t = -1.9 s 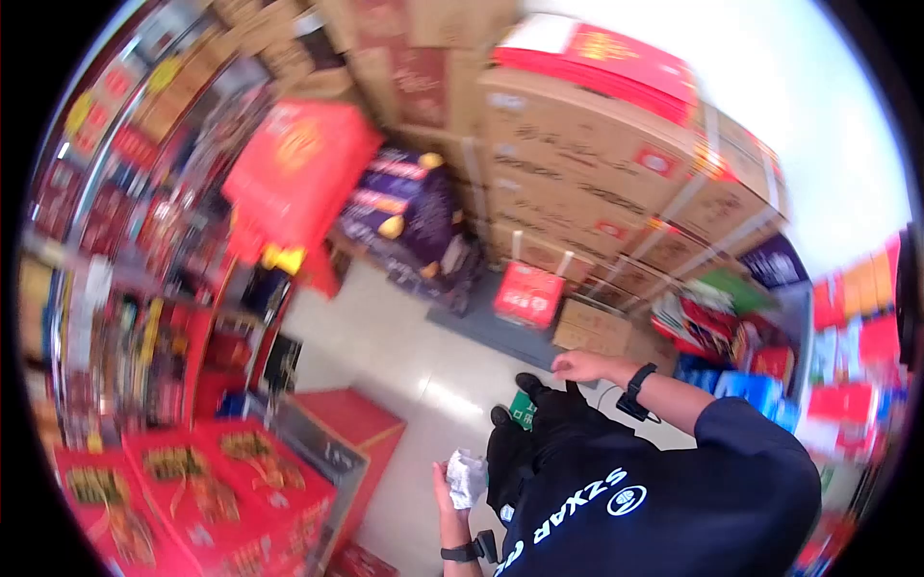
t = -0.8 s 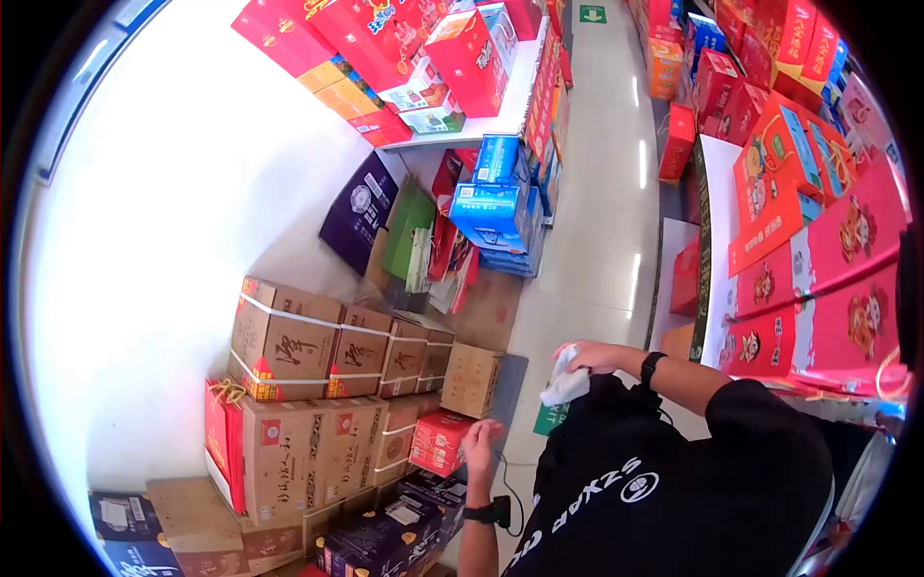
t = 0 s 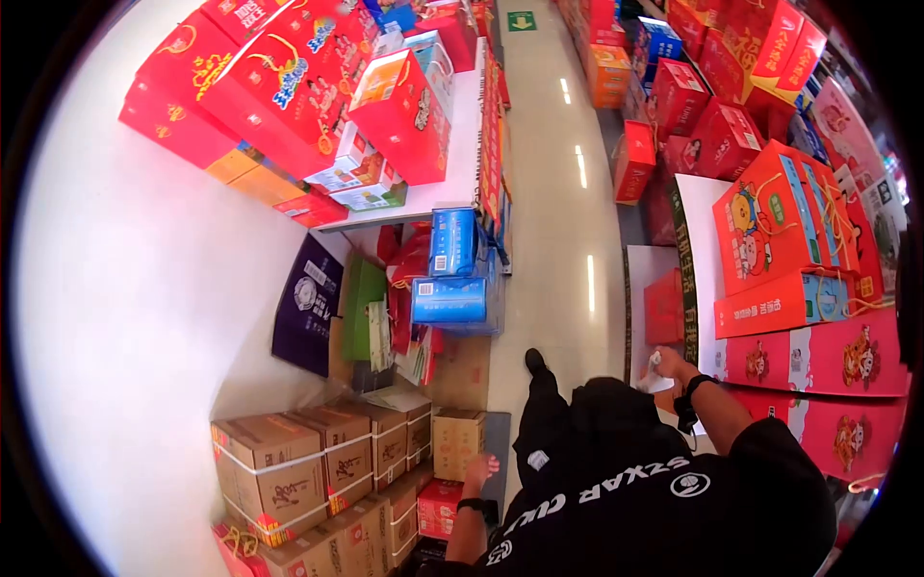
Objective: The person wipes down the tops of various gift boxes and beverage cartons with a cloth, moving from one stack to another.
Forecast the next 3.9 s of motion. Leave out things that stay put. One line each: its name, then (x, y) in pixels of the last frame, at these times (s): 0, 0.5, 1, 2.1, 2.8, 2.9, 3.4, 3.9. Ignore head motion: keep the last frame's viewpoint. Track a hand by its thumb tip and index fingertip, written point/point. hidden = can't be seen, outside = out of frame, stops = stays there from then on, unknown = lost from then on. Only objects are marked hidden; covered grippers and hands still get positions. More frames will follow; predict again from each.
white cleaning cloth: (653, 365) (656, 340) (668, 254) (701, 173) (720, 178) (723, 180) (701, 167) (704, 203)
left hand: (489, 453)/(495, 457) (495, 359)/(501, 369) (512, 283)/(515, 297) (586, 102)/(586, 109) (634, 67)/(631, 73) (637, 67)/(634, 74) (655, 67)/(647, 76) (656, 71)/(647, 80)
right hand: (652, 371)/(650, 359) (653, 342)/(656, 333) (672, 256)/(671, 248) (684, 174)/(700, 173) (703, 167)/(722, 174) (706, 167)/(724, 175) (677, 152)/(699, 162) (685, 195)/(703, 200)

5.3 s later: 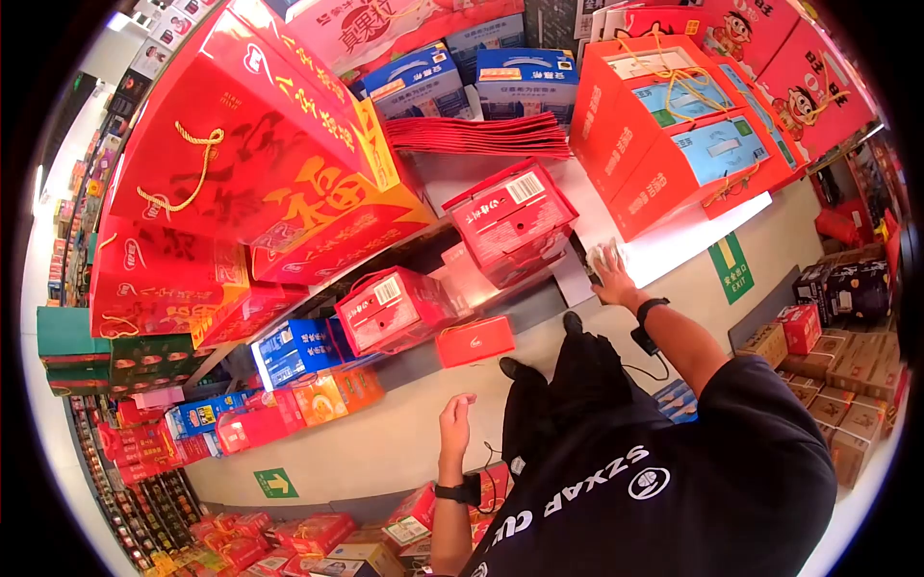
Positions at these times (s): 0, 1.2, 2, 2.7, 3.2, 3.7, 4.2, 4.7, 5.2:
white cleaning cloth: (603, 257) (573, 192) (616, 270) (719, 231) (754, 208) (723, 225) (637, 265) (581, 211) (575, 169)
left hand: (462, 398)/(473, 397) (543, 304)/(539, 280) (557, 360)/(551, 323) (649, 298)/(638, 278) (657, 284)/(646, 269) (625, 296)/(617, 282) (536, 355)/(529, 332) (493, 342)/(486, 323) (472, 319)/(462, 303)
right hand: (593, 290)/(594, 258) (573, 217)/(564, 193) (618, 296)/(612, 269) (724, 240)/(716, 232) (746, 207)/(744, 206) (722, 232)/(718, 224) (631, 284)/(633, 266) (582, 228)/(571, 216) (569, 182)/(559, 172)

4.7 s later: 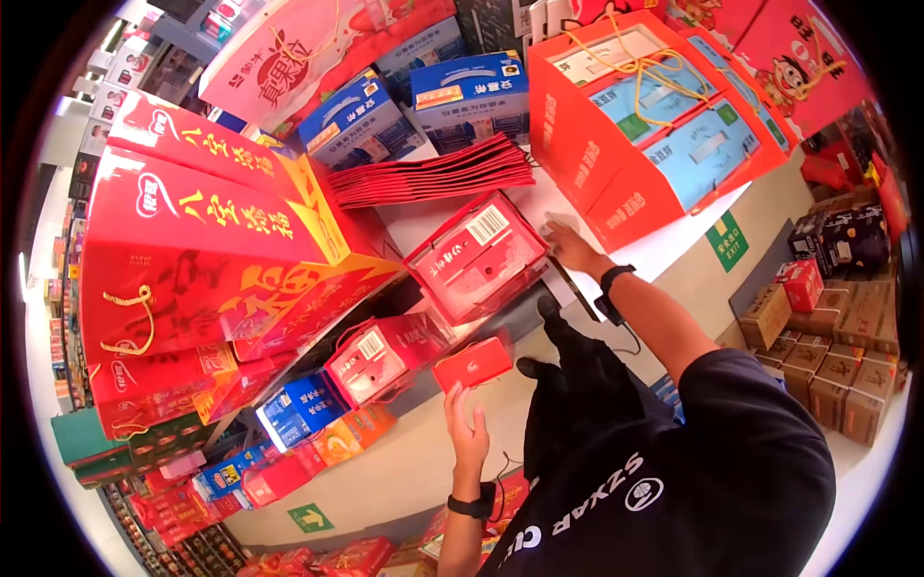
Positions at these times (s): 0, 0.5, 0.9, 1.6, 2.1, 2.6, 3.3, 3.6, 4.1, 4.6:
white cleaning cloth: (554, 229) (541, 185) (574, 260) (623, 286) (691, 222) (657, 254) (561, 247) (535, 202) (542, 213) (640, 270)
left hand: (477, 405)/(467, 387) (451, 388)/(438, 373) (485, 407)/(476, 391) (581, 405)/(576, 389) (677, 363)/(674, 348) (685, 358)/(685, 346) (582, 384)/(575, 370) (558, 398)/(539, 373) (573, 393)/(556, 368) (652, 344)/(643, 315)
right hand: (558, 247)/(545, 236) (536, 201)/(524, 191) (581, 277)/(566, 267) (640, 301)/(620, 294) (700, 230)/(688, 217) (667, 263)/(653, 256) (563, 270)/(551, 250) (540, 216)/(526, 206) (545, 224)/(532, 217) (658, 285)/(640, 286)

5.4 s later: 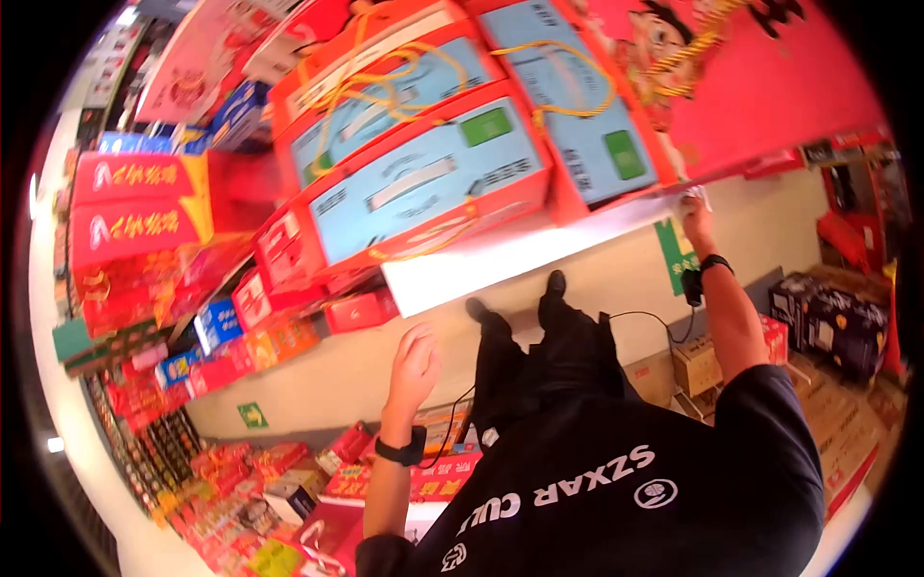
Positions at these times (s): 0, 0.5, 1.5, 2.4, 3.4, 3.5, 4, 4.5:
white cleaning cloth: (692, 202) (608, 235) (399, 298) (533, 238) (385, 243) (386, 237) (382, 228) (378, 219)
left hand: (433, 353)/(434, 339) (409, 367)/(405, 355) (330, 407)/(325, 399) (398, 367)/(398, 355) (304, 375)/(303, 366) (297, 372)/(295, 364) (281, 361)/(279, 352) (288, 349)/(288, 342)
right hand: (693, 211)/(684, 196) (616, 253)/(606, 243) (412, 315)/(396, 304) (540, 252)/(523, 236) (388, 252)/(383, 242) (386, 245)/(383, 232) (374, 198)/(375, 189) (381, 237)/(369, 229)

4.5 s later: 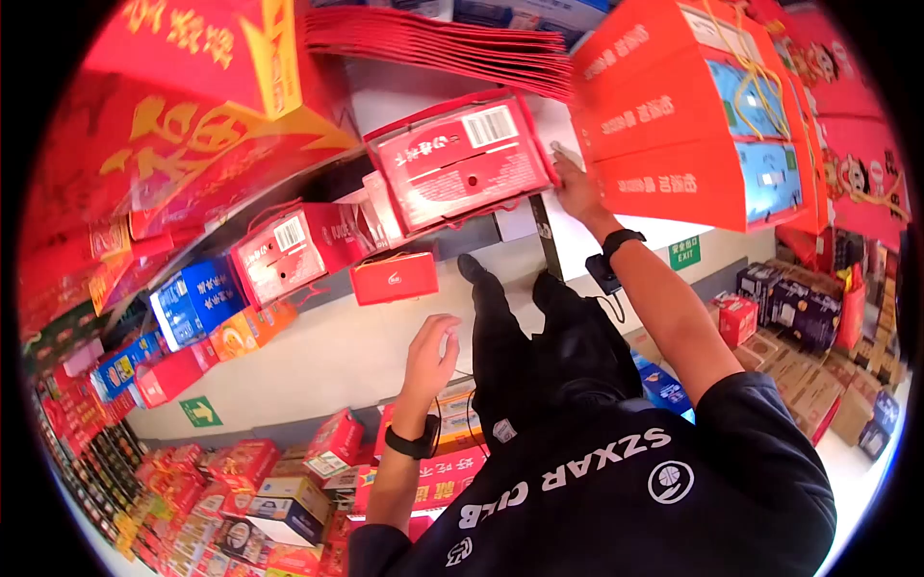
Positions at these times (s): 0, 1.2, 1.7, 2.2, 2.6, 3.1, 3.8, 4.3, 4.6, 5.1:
white cleaning cloth: (564, 160) (684, 224) (584, 229) (549, 141) (541, 123) (588, 246) (749, 224) (758, 212) (722, 222) (677, 220)
left hand: (453, 335)/(456, 323) (649, 325)/(652, 314) (561, 345)/(562, 332) (461, 314)/(461, 299) (458, 315)/(457, 293) (525, 302)/(527, 283) (682, 312)/(682, 302) (706, 312)/(704, 306) (710, 312)/(709, 306) (635, 392)/(634, 387)
right hand: (561, 181)/(546, 169) (687, 231)/(679, 223) (595, 247)/(586, 227) (552, 159)/(541, 140) (539, 140)/(528, 123) (603, 268)/(585, 257) (754, 231)/(748, 220) (753, 216)/(749, 207) (723, 236)/(716, 224) (682, 224)/(673, 209)

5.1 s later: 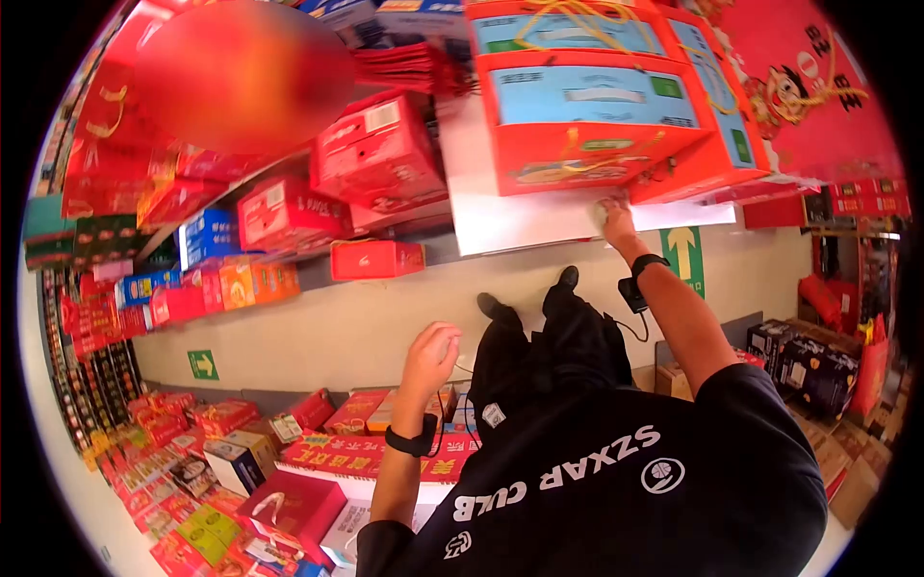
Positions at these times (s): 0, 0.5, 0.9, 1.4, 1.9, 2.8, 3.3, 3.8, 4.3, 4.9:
white cleaning cloth: (603, 213) (468, 224) (458, 197) (450, 143) (451, 121) (593, 199) (589, 203) (547, 225) (461, 240) (364, 124)
left hand: (456, 340)/(457, 334) (392, 377)/(392, 371) (372, 331)/(374, 326) (327, 265)/(330, 262) (305, 239)/(309, 238) (464, 242)/(468, 240) (434, 309)/(435, 304) (396, 365)/(396, 359) (345, 377)/(346, 370) (271, 330)/(273, 323)
right hand: (610, 218)/(599, 202) (481, 234)/(462, 222) (463, 216)/(453, 192) (445, 159)/(445, 138) (436, 144)/(439, 126) (594, 218)/(588, 197) (580, 220)/(582, 193) (545, 242)/(544, 210) (467, 243)/(459, 227) (369, 138)/(371, 116)

